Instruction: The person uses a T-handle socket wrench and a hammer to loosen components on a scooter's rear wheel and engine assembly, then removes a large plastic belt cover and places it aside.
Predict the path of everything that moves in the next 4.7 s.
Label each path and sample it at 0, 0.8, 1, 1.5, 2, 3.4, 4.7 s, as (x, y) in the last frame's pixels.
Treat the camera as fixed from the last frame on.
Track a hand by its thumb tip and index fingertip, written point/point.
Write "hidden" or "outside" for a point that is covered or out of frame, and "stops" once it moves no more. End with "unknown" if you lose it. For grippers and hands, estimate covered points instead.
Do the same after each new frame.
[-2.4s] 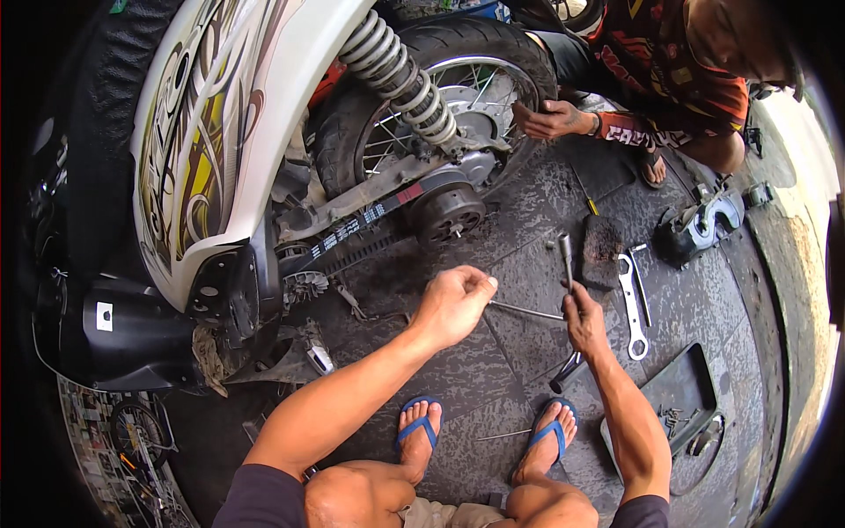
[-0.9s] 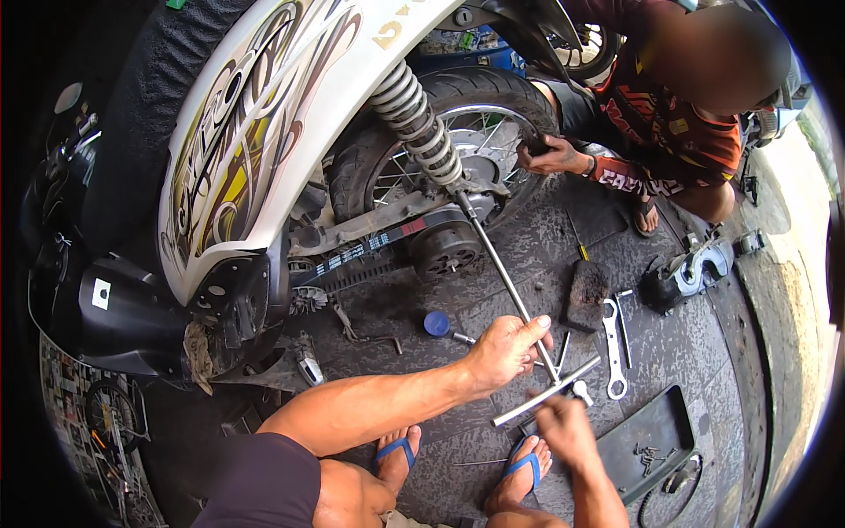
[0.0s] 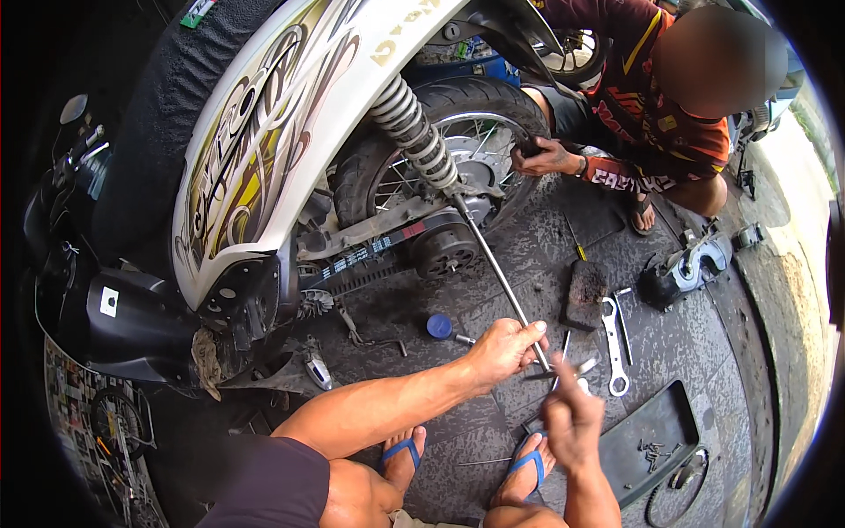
T-handle socket wrench: (506, 288) (506, 278) (505, 280) (501, 283) (505, 280) (495, 259) (489, 279)
left hand: (545, 320)/(546, 348) (534, 295)/(534, 321) (531, 292)/(532, 318) (525, 285)/(525, 311) (525, 281)/(528, 308) (556, 304)/(543, 279) (547, 374)/(522, 391)
right hand: (545, 406)/(538, 373) (536, 407)/(525, 365) (554, 399)/(547, 362) (546, 407)/(539, 363) (563, 386)/(565, 348) (535, 341)/(540, 321) (543, 356)/(563, 362)

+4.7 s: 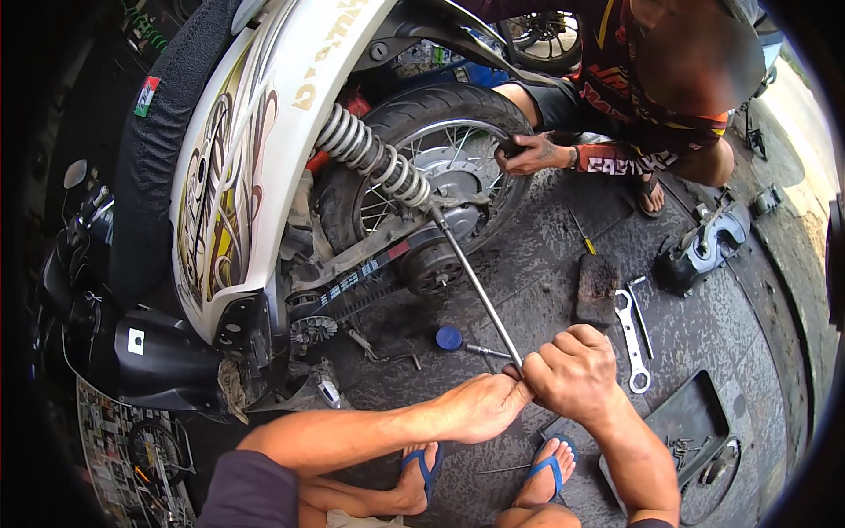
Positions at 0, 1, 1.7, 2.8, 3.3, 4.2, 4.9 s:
T-handle socket wrench: (478, 290) (476, 306) (556, 367) (546, 365) stops
scooter belt cover with kick-start lever: (702, 247) (702, 247) (702, 247) (701, 251) (699, 288) (413, 496) outside
left hand: (541, 385)/(521, 403) (401, 449)/(428, 429) (393, 407)/(411, 414) (518, 391)/(511, 398) (590, 404)/(600, 415) (342, 519)/(356, 490) (369, 514)/(384, 500)
right hand: (534, 368)/(555, 373) (554, 340)/(557, 344) (558, 414)/(570, 418) (700, 234)/(711, 248) (734, 297)/(713, 299) (479, 509)/(448, 490) outside/(406, 527)

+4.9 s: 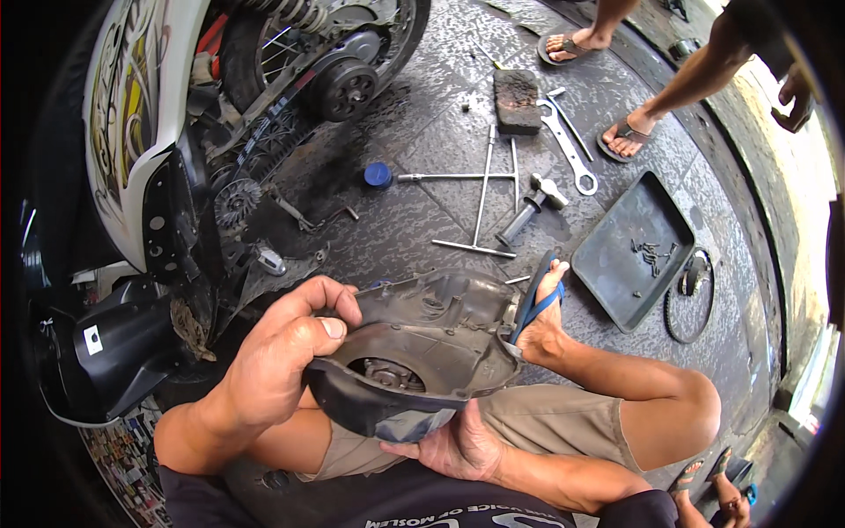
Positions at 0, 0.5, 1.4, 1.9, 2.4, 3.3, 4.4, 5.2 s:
scooter belt cover with kick-start lever: (416, 350) (435, 269) (461, 222) (468, 188) (509, 199) (476, 216) (521, 230) (336, 192)
left hand: (335, 327)/(352, 316) (332, 139)/(343, 167) (528, 69)/(538, 98) (432, 283)/(443, 291) (428, 225)/(447, 230) (442, 154)/(454, 161) (450, 263)/(446, 229) (256, 305)/(224, 269)
right hand: (471, 387)/(401, 382) (475, 350)/(465, 351) (483, 253)/(485, 212) (492, 223)/(493, 181) (514, 264)/(505, 223) (481, 287)/(463, 232) (536, 290)/(533, 252) (599, 179)/(552, 160)

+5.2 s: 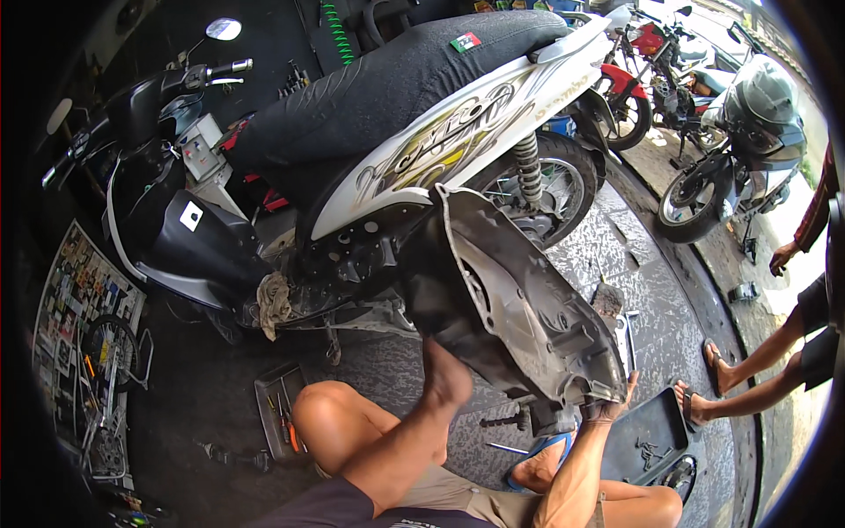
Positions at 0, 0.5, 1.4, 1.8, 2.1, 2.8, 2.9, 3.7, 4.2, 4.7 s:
scooter belt cover with kick-start lever: (512, 306) (565, 301) (531, 289) (503, 275) (500, 270) (495, 269) (496, 265) (497, 260) stops
left hand: (459, 330)/(444, 298) (428, 215)/(473, 185) (410, 273)/(432, 281) (372, 287)/(385, 284) (371, 284)/(382, 281) (400, 284)/(388, 284) (410, 282)/(386, 273) (390, 260)/(370, 253) (400, 262)/(371, 250) (406, 256)/(376, 245)
right hand: (637, 373)/(615, 353) (699, 381)/(693, 349) (653, 288)/(639, 274) (612, 266)/(599, 258) (602, 261)/(586, 257) (596, 271)/(583, 263) (596, 271)/(584, 263) (594, 261)/(580, 258) stops

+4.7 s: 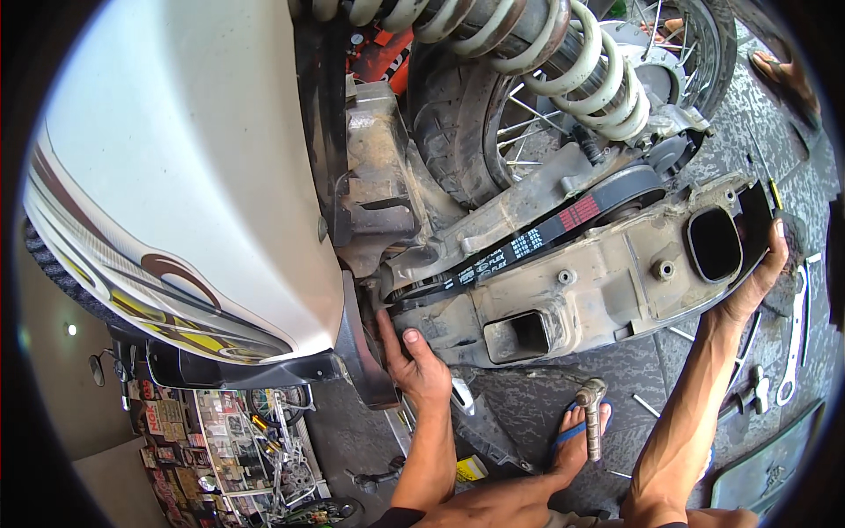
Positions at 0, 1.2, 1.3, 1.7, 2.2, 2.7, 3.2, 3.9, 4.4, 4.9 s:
scooter belt cover with kick-start lever: (581, 284) (579, 253) (577, 252) (563, 254) (567, 256) (564, 253) (562, 250) (578, 251) (553, 249) (568, 226)
left hand: (413, 328)/(375, 312) (492, 375)/(506, 369) (507, 376)/(516, 371) (463, 349)/(474, 340) (423, 321)/(448, 290) (418, 325)/(439, 298) (417, 324)/(439, 301) (415, 321)/(443, 289) (413, 321)/(443, 287) (436, 316)/(459, 300)
right hand: (777, 219)/(747, 217) (743, 183)/(717, 161) (743, 181)/(718, 159) (739, 182)/(716, 161) (745, 181)/(716, 156) (739, 179)/(716, 153) (741, 179)/(714, 153) (766, 209)/(745, 175) (776, 213)/(776, 166) (729, 169)/(755, 135)

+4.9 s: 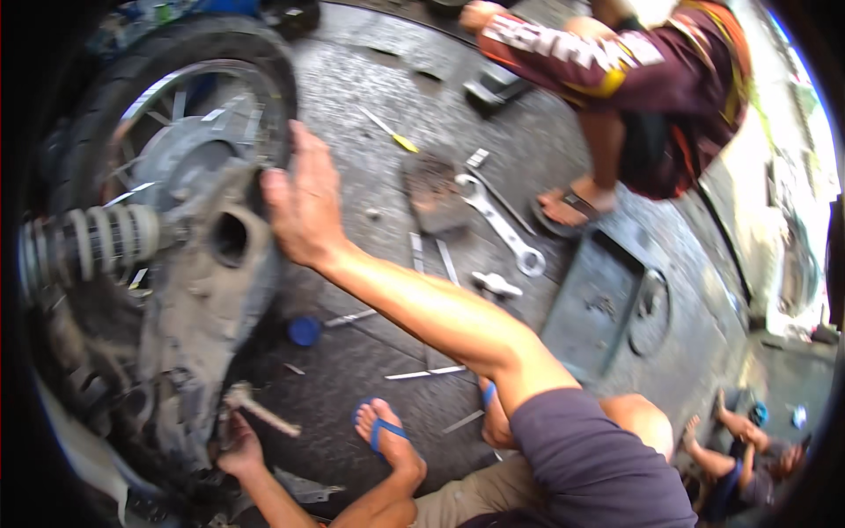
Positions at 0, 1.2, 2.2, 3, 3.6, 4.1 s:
long dark bolt: hidden (624, 286) (621, 285) (466, 340) hidden hidden
left hand: (209, 434)/(213, 410) (410, 443)/(412, 442) (398, 435)/(398, 433) (426, 457)/(431, 432) (370, 418)/(376, 413) (359, 422)/(364, 412)
right hand: (277, 182)/(305, 130) (609, 333)/(611, 328) (628, 273)/(628, 273) (495, 334)/(490, 332) (248, 363)/(244, 359) (232, 380)/(231, 383)

